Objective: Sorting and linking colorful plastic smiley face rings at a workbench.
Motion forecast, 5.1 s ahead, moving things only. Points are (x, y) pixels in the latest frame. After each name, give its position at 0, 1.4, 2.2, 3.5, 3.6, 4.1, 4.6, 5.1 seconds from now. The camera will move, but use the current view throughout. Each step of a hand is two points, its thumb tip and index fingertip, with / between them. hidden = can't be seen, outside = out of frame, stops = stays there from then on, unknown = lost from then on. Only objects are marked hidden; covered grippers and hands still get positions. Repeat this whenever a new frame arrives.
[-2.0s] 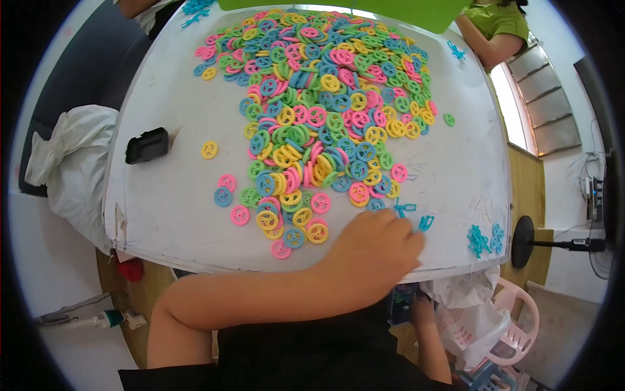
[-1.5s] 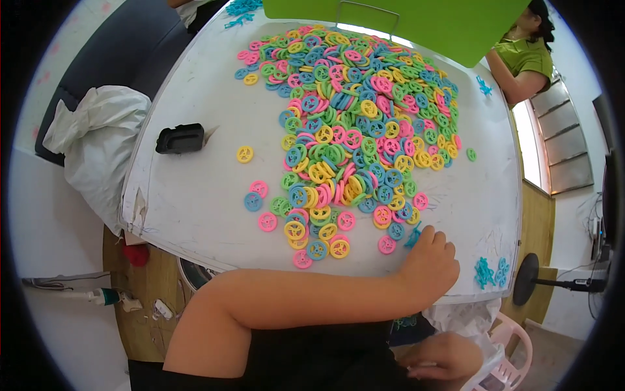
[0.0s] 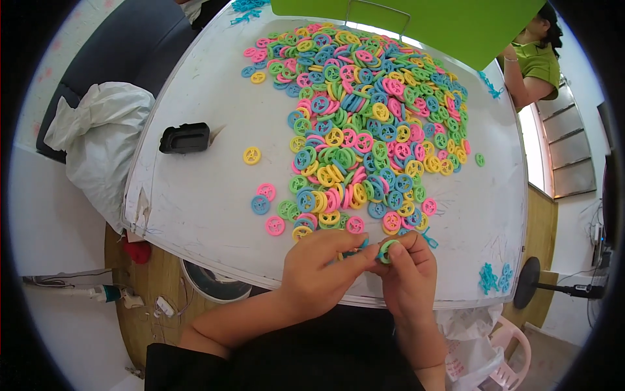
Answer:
teal plastic toy bike frame: (353, 250) (368, 281) (347, 256) (374, 268) (377, 269) (363, 278) (403, 318) hidden
green plastic wheel ring: (389, 251) (393, 266) (363, 267) hidden hidden (362, 286) (422, 318) hidden
green plastic wheel ring: hidden hidden hidden (384, 263) (388, 264) (378, 265) (403, 297) hidden
left hand: (362, 264)/(372, 249) (370, 294)/(376, 277) (337, 261)/(349, 245) (364, 273)/(367, 263) (366, 275)/(368, 266) (359, 273)/(360, 260) (377, 330)/(391, 304) (421, 254)/(425, 246)
right hand: (395, 245)/(391, 246) (397, 264)/(389, 250) (378, 202)/(372, 185) (387, 260)/(387, 254) (390, 261)/(390, 249) (373, 275)/(384, 252) (425, 317)/(421, 307) (411, 328)/(413, 324)

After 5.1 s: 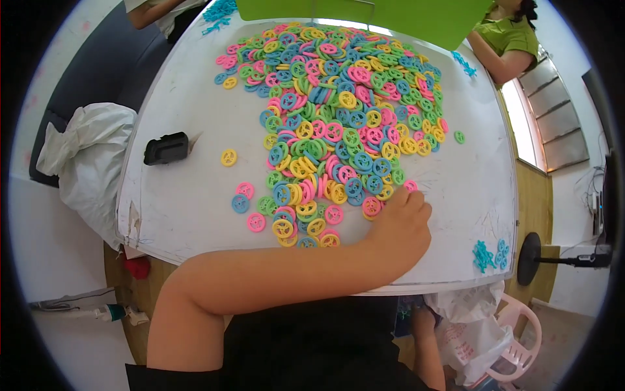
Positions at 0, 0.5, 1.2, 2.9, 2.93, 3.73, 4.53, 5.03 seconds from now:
teal plastic toy bike frame: hidden hidden (326, 231) (362, 252) (362, 252) (360, 246) (342, 273) (328, 244)
blue plastic wheel ring: hidden hidden (386, 173) (381, 236) (381, 237) (378, 244) (360, 272) (342, 246)
left hand: (408, 238)/(411, 229) (409, 261)/(412, 253) (335, 228)/(340, 213) (361, 250)/(361, 240) (360, 251)/(361, 241) (356, 249)/(358, 240) (359, 288)/(366, 254) (336, 256)/(342, 237)
right hand: (414, 317)/(416, 312) (434, 340)/(425, 327) (391, 185)/(391, 168) (381, 244)/(382, 215) (379, 247)/(381, 216) (371, 257)/(371, 229) (367, 284)/(370, 266) (376, 199)/(380, 176)

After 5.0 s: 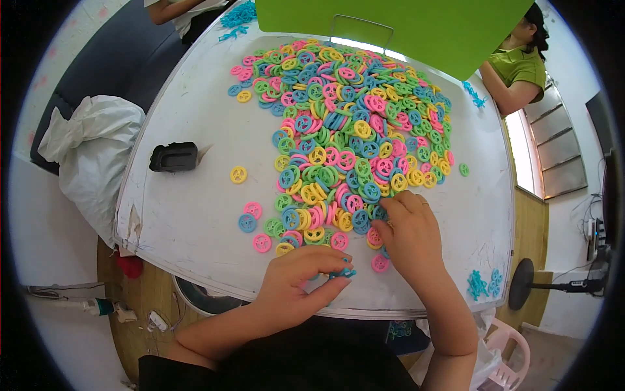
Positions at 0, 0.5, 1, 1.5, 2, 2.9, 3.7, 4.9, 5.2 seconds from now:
teal plastic toy bike frame: (337, 274) (348, 269) (355, 268) (364, 278) (355, 280) hidden hidden hidden hidden
blue plastic wheel ring: (347, 273) (358, 265) (363, 272) (367, 279) (367, 278) hidden hidden hidden hidden
blue plastic wheel ring: (380, 212) (378, 272) (381, 264) (377, 273) (373, 281) hidden hidden hidden hidden
left hand: (339, 281)/(348, 265) (350, 277)/(355, 259) (354, 279)/(366, 266) (357, 287)/(363, 265) (358, 294)/(359, 269) (333, 274)/(331, 264) (290, 243)/(293, 228) (299, 255)/(308, 232) (288, 249)/(296, 239)
right hand: (380, 227)/(387, 205) (382, 269)/(381, 260) (384, 260)/(383, 256) (374, 282)/(379, 258) (376, 290)/(374, 269) (424, 346)/(422, 341) (374, 301)/(372, 283) (395, 242)/(391, 228) (399, 239)/(396, 224)

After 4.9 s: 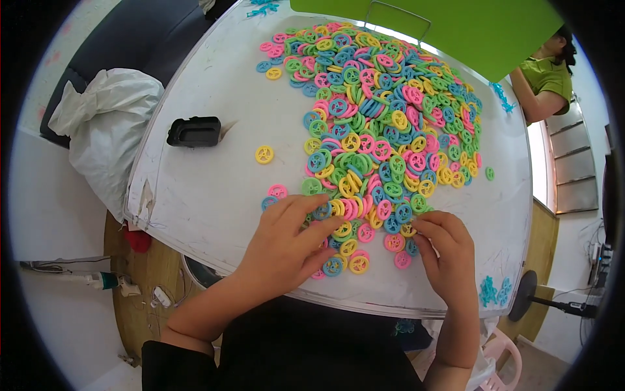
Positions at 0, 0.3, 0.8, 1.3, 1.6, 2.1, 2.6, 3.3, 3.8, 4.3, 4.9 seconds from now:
pink plastic wheel ring: hidden hidden hidden (372, 205) (414, 226) (436, 218) (438, 219) (441, 218) (406, 274) (384, 280) (386, 279)
pink plastic wheel ring: hidden hidden hidden hidden hidden hidden (362, 163) (365, 210) (365, 246) (389, 272) (389, 269)
left hand: (323, 244)/(336, 222) (312, 237)/(322, 228) (333, 241)/(355, 220) (326, 228)/(340, 200) (343, 213)/(356, 195) (370, 188)/(369, 178) (359, 175)/(345, 169) (362, 170)/(357, 170) (367, 250)/(378, 229) (373, 273)/(400, 250) (301, 218)/(319, 212)
right hand: (420, 239)/(418, 226) (424, 237)/(424, 222) (406, 229)/(403, 211) (384, 223)/(385, 210) (414, 231)/(420, 225) (435, 217)/(430, 204) (433, 213)/(433, 210) (429, 217)/(424, 210) (429, 253)/(395, 244) (424, 247)/(375, 246) (418, 252)/(377, 245)

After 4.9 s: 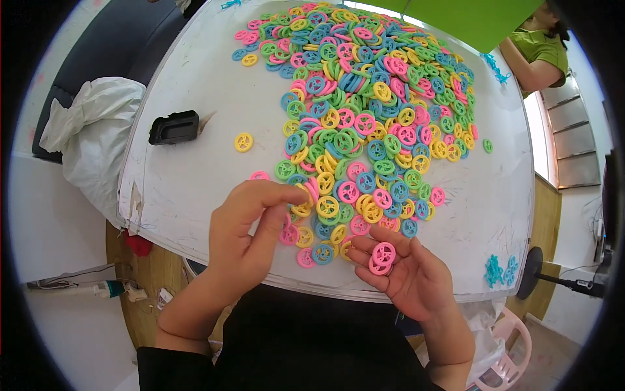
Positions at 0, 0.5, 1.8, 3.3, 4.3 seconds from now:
pink plastic wheel ring: (380, 264) (403, 267) (462, 256) (471, 245) (471, 245)
pink plastic wheel ring: (384, 253) hidden (368, 260) stops
left hand: (281, 205)/(299, 196) (264, 228)/(280, 221) (337, 268)/(355, 255) (251, 227)/(258, 209) (322, 231)/(340, 205)
right hand: (413, 233)/(369, 227) (394, 274)/(395, 252) (461, 262)/(465, 253) (390, 230)/(377, 204) (406, 220)/(399, 195)

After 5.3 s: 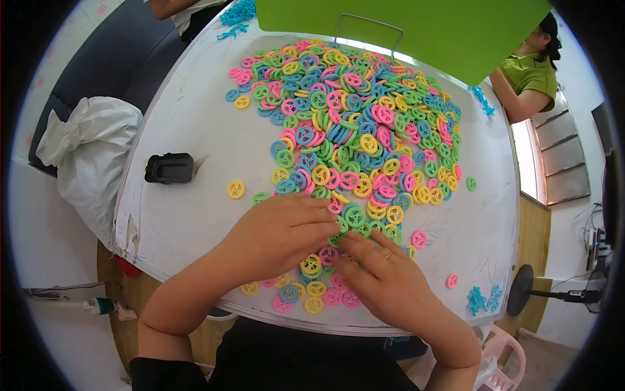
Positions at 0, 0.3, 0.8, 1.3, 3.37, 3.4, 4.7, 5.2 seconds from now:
teal plastic toy bike frame: hidden hidden hidden hidden (494, 112) (494, 112) (482, 151) (487, 162)
left hand: (320, 244)/(335, 226) (300, 224)/(312, 208) (302, 227)/(315, 207) (313, 247)/(329, 225) (296, 254)/(299, 231) (295, 253)/(299, 233) (294, 248)/(292, 242) (292, 249)/(290, 243)
right hand: (354, 282)/(342, 260) (371, 299)/(357, 287) (385, 289)/(375, 278) (393, 286)/(388, 275) (464, 188)/(466, 170) (470, 175)/(474, 157) (485, 157)/(487, 149) (488, 173)/(490, 158)

